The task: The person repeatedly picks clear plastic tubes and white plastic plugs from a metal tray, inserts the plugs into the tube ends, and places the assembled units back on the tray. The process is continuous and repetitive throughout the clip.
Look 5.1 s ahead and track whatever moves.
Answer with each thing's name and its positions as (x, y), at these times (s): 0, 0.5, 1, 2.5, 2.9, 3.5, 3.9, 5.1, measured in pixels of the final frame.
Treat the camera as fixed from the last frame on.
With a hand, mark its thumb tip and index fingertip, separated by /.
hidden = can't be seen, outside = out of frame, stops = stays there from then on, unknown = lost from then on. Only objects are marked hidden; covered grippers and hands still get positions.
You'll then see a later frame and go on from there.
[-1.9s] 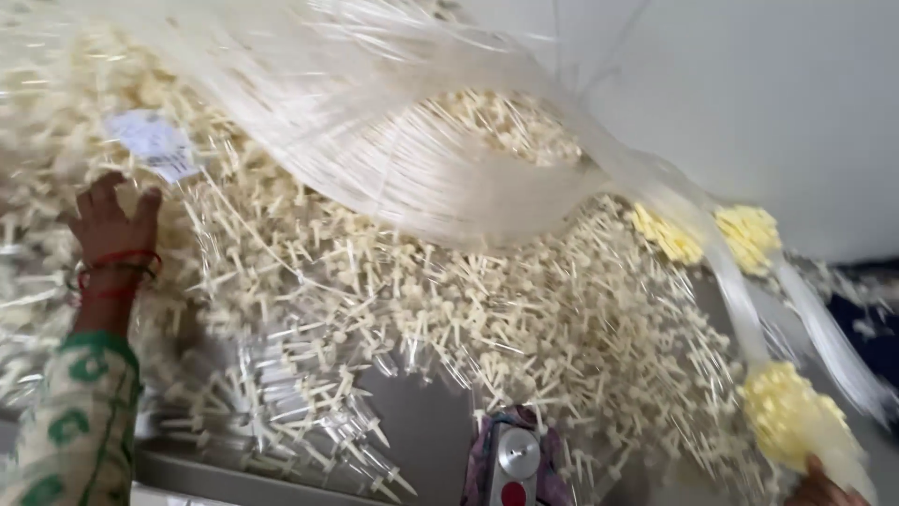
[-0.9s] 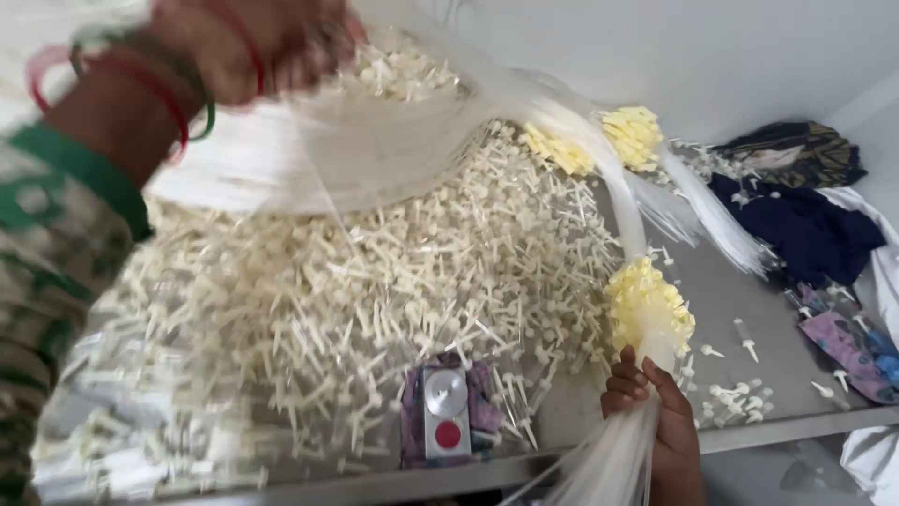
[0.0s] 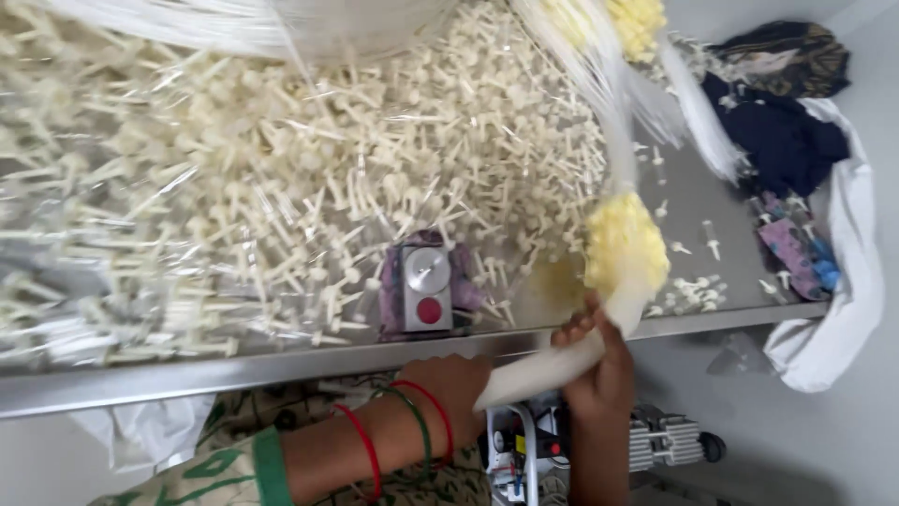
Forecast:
bundle of clear tubes with yellow fittings: (611, 320) (566, 336) (535, 323) (546, 316) (549, 325) (537, 308) (547, 328) (547, 313)
clear chamber with white spike: hidden hidden hidden hidden hidden (447, 334) (433, 353) hidden
left hand: (482, 420)/(478, 383) (448, 414)/(447, 393) (379, 316)/(336, 267) (420, 335)/(425, 322) (384, 321)/(397, 310) (439, 336)/(455, 323) (443, 357)/(445, 339) (431, 344)/(447, 325)
right hand: (605, 317)/(595, 299) (477, 420)/(459, 363) (439, 411)/(430, 384) (458, 345)/(467, 337) (458, 328)/(465, 313) (475, 343)/(481, 324) (462, 376)/(468, 359) (473, 348)/(475, 343)

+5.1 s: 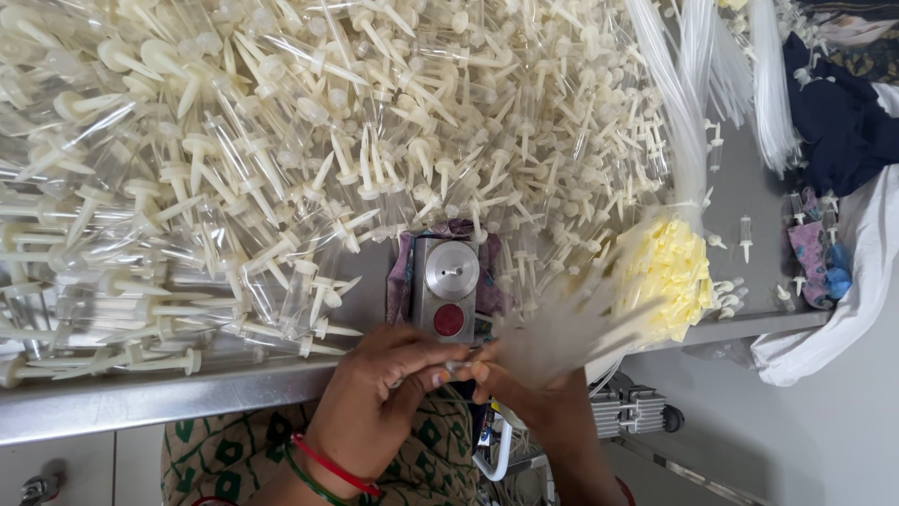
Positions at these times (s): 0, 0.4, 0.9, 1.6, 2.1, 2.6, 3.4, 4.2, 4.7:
bundle of clear tubes with yellow fittings: (590, 344) (589, 354) (605, 355) (585, 343) (586, 347) (586, 349) (586, 363) stops
clear chamber with white spike: hidden hidden (316, 273) (451, 370) (450, 371) (447, 379) hidden hidden hidden
clear chamber with white spike: hidden hidden hidden hidden hidden hidden hidden (458, 379) (435, 388)
left hand: (435, 372)/(460, 349) (394, 359)/(409, 351) (298, 303)/(310, 266) (435, 377)/(461, 359) (436, 376)/(459, 357) (438, 388)/(459, 363) (447, 378)/(445, 377) (441, 383)/(464, 362) (420, 397)/(432, 371)
right hand: (483, 369)/(485, 359) (466, 379)/(475, 362) (481, 346)/(498, 323) (481, 372)/(480, 364) (478, 371)/(476, 367) (476, 379)/(474, 371) (453, 403)/(466, 347) (482, 381)/(491, 361) (457, 389)/(469, 362)

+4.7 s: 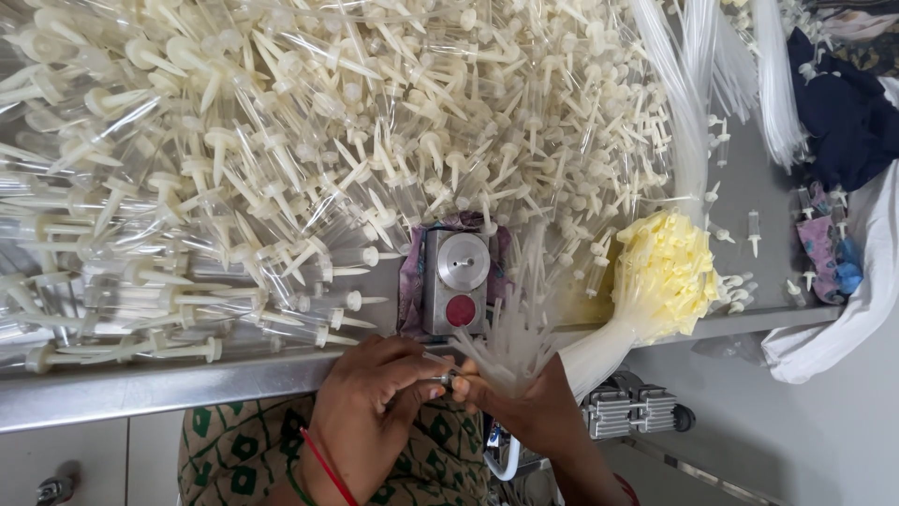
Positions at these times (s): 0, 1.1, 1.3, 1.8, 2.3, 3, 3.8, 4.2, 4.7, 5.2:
bundle of clear tubes with yellow fittings: (593, 354) (615, 348) (598, 347) (595, 346) (595, 358) (618, 354) (601, 357) (604, 360) (609, 362) (603, 352)
clear chamber with white spike: hidden (350, 317) (446, 360) (453, 373) hidden hidden hidden hidden hidden hidden
clear chamber with white spike: hidden hidden hidden hidden hidden (336, 235) (437, 378) hidden hidden hidden
clear chamber with white spike: hidden hidden hidden hidden hidden hidden hidden hidden (335, 233) (469, 363)
left hand: (430, 388)/(441, 363) (351, 303)/(355, 285) (427, 368)/(435, 332) (444, 378)/(465, 357) (445, 380)/(446, 366) (348, 256)/(343, 207) (430, 391)/(444, 369) (406, 339)/(420, 331) (364, 280)/(360, 278) (453, 374)/(469, 352)
right hand: (466, 383)/(478, 358) (488, 342)/(497, 324) (481, 361)/(486, 347) (483, 376)/(484, 369) (467, 402)/(482, 362) (493, 344)/(498, 331) (456, 383)/(459, 366) (471, 369)/(480, 351) (482, 350)/(487, 331) (494, 366)/(497, 350)

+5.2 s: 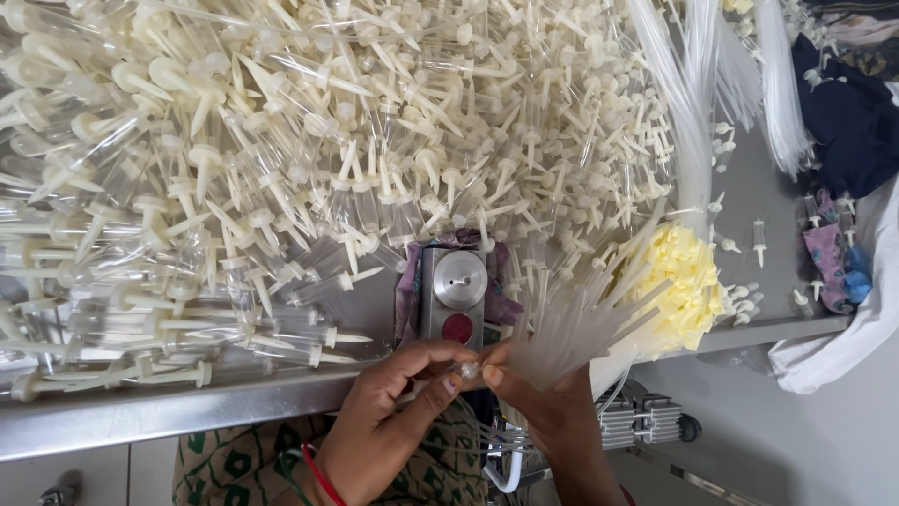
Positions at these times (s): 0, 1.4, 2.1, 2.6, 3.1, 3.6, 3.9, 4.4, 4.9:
bundle of clear tubes with yellow fittings: (604, 358) (611, 358) (608, 364) (619, 369) (611, 361) (613, 364) (614, 364) (620, 369) (616, 356)
clear chamber with white spike: hidden (380, 346) (454, 377) hidden hidden hidden hidden hidden hidden
clear chamber with white spike: hidden hidden hidden hidden (467, 357) (466, 369) (457, 375) hidden hidden
left hand: (453, 382)/(469, 359) (387, 331)/(397, 310) (441, 392)/(462, 366) (410, 316)/(426, 293) (450, 355)/(463, 336) (452, 374)/(473, 356) (443, 389)/(467, 361) (411, 315)/(425, 312) (425, 337)/(439, 302)
right hand: (494, 373)/(498, 356) (487, 353)/(494, 340) (480, 376)/(484, 361) (486, 370)/(497, 353) (491, 360)/(495, 351) (490, 368)/(492, 360) (480, 375)/(487, 355) (485, 374)/(492, 356) (491, 353)/(493, 341)

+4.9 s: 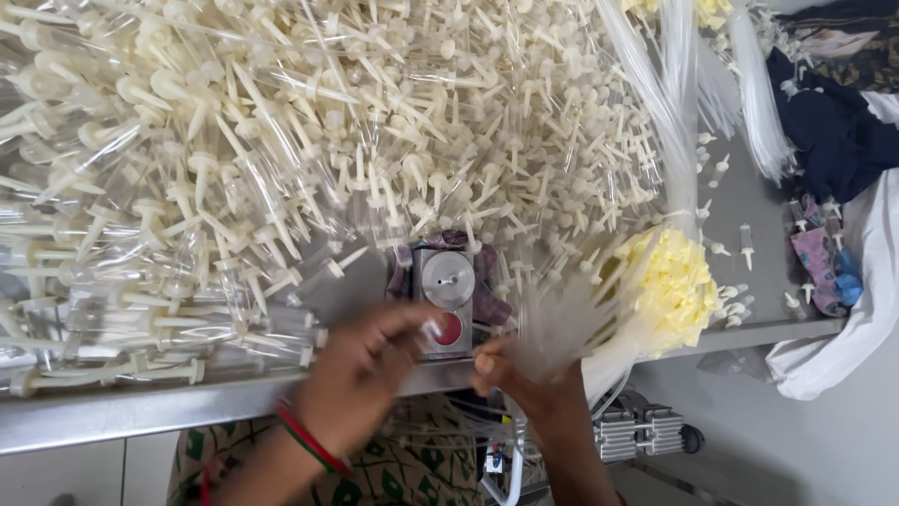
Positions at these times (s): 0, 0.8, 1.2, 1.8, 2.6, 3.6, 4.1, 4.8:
bundle of clear tubes with yellow fittings: (601, 360) (593, 373) (600, 374) (610, 374) hidden (668, 345) (651, 364) (657, 396)
clear chamber with white spike: (430, 330) (444, 399) hidden hidden hidden hidden hidden hidden
clear chamber with white spike: (323, 278) (323, 278) (323, 278) (350, 280) (369, 359) hidden hidden hidden
left hand: (419, 346)/(432, 312) (435, 404)/(438, 379) (399, 364)/(407, 353) (324, 308)/(335, 289) (382, 350)/(400, 327) unknown
right hand: (483, 361)/(486, 351) (462, 416)/(468, 391) (472, 387)/(482, 371) (483, 351)/(492, 335) (482, 270)/(473, 280) (533, 337)/(539, 310) (522, 362)/(520, 354) (522, 395)/(529, 369)

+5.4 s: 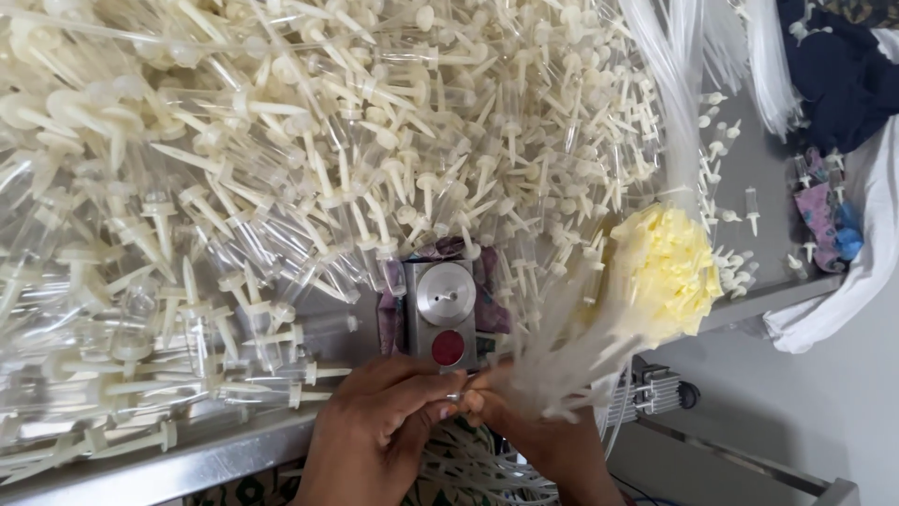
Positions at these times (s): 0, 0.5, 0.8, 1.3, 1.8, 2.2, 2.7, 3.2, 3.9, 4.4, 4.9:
bundle of clear tubes with yellow fittings: (604, 354) (610, 354) (610, 358) (602, 348) (610, 350) (595, 339) (592, 339) (593, 345) (602, 352) (596, 342) (600, 351)
clear chamber with white spike: hidden hidden (380, 349) (451, 401) hidden hidden hidden hidden hidden hidden hidden
clear chamber with white spike: hidden hidden hidden hidden hidden (432, 363) (451, 379) (458, 397) (453, 402) hidden hidden
clear chamber with white spike: hidden hidden hidden hidden hidden hidden (332, 332) (332, 332) (332, 332) (424, 368) (403, 368)
left hand: (427, 409)/(451, 379) (355, 366)/(377, 349) (376, 377)/(394, 326) (436, 407)/(456, 378) (361, 363)/(389, 335) (409, 368)/(427, 343) (413, 376)/(435, 348) (440, 398)/(462, 379) (417, 407)/(431, 396) (424, 388)/(429, 360) (430, 382)/(423, 377)
right hand: (480, 401)/(479, 392) (486, 380)/(489, 364) (462, 378)/(473, 347) (478, 397)/(477, 388) (480, 384)/(491, 374) (488, 374)/(491, 364) (487, 381)/(488, 367) (490, 395)/(494, 381) (474, 397)/(482, 384) (477, 392)/(480, 380) (472, 382)/(481, 368)

